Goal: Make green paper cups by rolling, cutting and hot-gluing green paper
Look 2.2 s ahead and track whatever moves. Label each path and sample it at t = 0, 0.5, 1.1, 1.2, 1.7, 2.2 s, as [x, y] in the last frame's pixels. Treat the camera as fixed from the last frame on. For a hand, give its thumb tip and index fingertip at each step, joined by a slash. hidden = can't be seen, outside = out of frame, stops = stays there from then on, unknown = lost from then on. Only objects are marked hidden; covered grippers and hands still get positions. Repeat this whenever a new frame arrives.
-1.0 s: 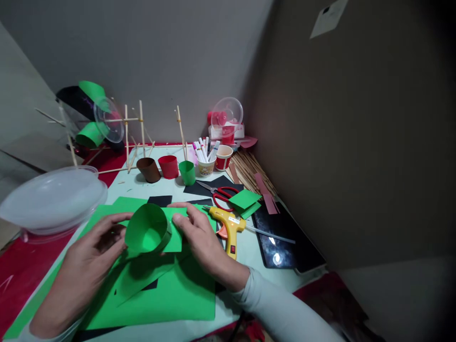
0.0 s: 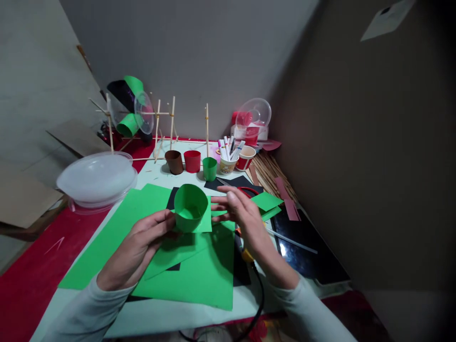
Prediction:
green paper cup with square base: [192, 209] [175, 201] [173, 199] [173, 198] [154, 189] [127, 179]
red-handled scissors: [237, 188] [237, 188] [233, 191] [232, 192] [246, 161] [200, 206]
left hand: [184, 218]/[183, 220] [171, 215]/[170, 205] [168, 212]/[165, 202] [167, 212]/[164, 203] [151, 205]/[157, 193] [131, 195]/[131, 179]
right hand: [229, 191]/[216, 190] [246, 201]/[248, 194] [234, 197]/[234, 188] [235, 197]/[234, 188] [247, 167]/[248, 151] [183, 210]/[191, 199]

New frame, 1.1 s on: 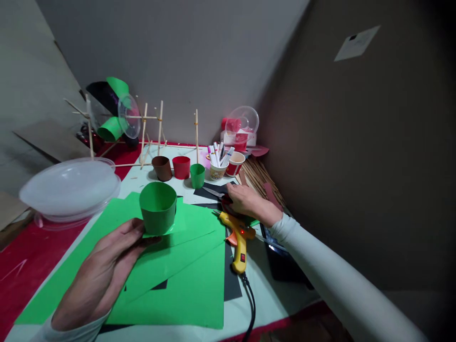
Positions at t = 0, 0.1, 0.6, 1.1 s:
green paper cup with square base: [159, 210] [159, 209] [137, 200] [106, 190]
red-handled scissors: [223, 198] [222, 198] [235, 168] [188, 218]
left hand: [153, 226]/[150, 213] [152, 226]/[149, 214] [134, 218]/[141, 203] [110, 209]/[110, 190]
right hand: [224, 204]/[224, 194] [225, 203]/[224, 194] [237, 175]/[237, 158] [169, 224]/[179, 210]

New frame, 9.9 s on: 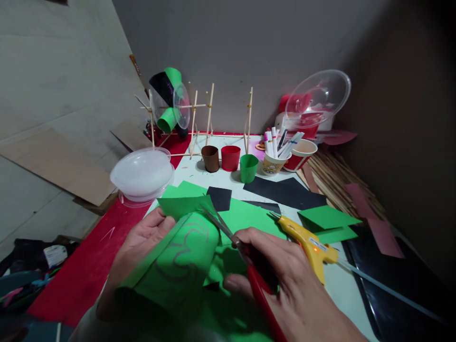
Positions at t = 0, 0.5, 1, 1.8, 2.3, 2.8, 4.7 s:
green paper cup with square base: hidden hidden [178, 267] [172, 273] [161, 280] [160, 279] hidden
red-handled scissors: [246, 258] [247, 258] [248, 260] [248, 266] [246, 272] [244, 266] [243, 265]
right hand: [217, 273]/[234, 262] [227, 266]/[239, 267] [234, 266]/[241, 273] [241, 267]/[250, 289] [229, 282]/[241, 282] [220, 298]/[240, 289] [231, 289]/[243, 280]

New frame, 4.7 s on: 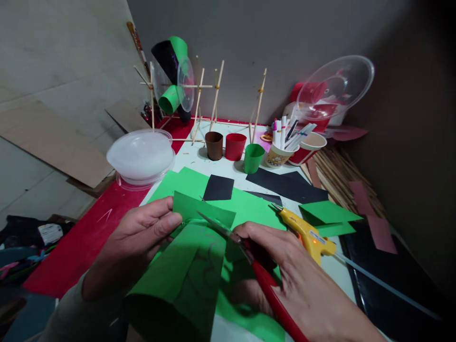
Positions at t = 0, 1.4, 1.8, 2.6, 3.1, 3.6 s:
green paper cup with square base: hidden [182, 279] [174, 280] [168, 282] [168, 266] [167, 250]
red-handled scissors: [247, 253] [254, 261] [249, 262] [248, 266] [244, 262] [243, 253]
right hand: [233, 275]/[246, 267] [230, 273]/[247, 277] [231, 272]/[254, 283] [234, 272]/[260, 289] [227, 270]/[255, 282] [226, 260]/[253, 275]

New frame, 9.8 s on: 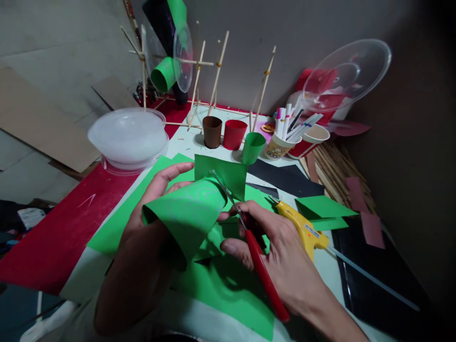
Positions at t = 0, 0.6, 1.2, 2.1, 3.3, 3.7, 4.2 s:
green paper cup with square base: hidden hidden [173, 224] [168, 210] [157, 210] [163, 208] [173, 208]
red-handled scissors: [246, 226] [249, 228] [247, 239] [242, 235] [241, 230] [246, 236] [245, 230]
right hand: [214, 236]/[226, 225] [221, 235]/[238, 235] [227, 239]/[251, 257] [208, 251]/[236, 246] [215, 253]/[231, 237] [221, 255]/[238, 259] [221, 237]/[240, 246]

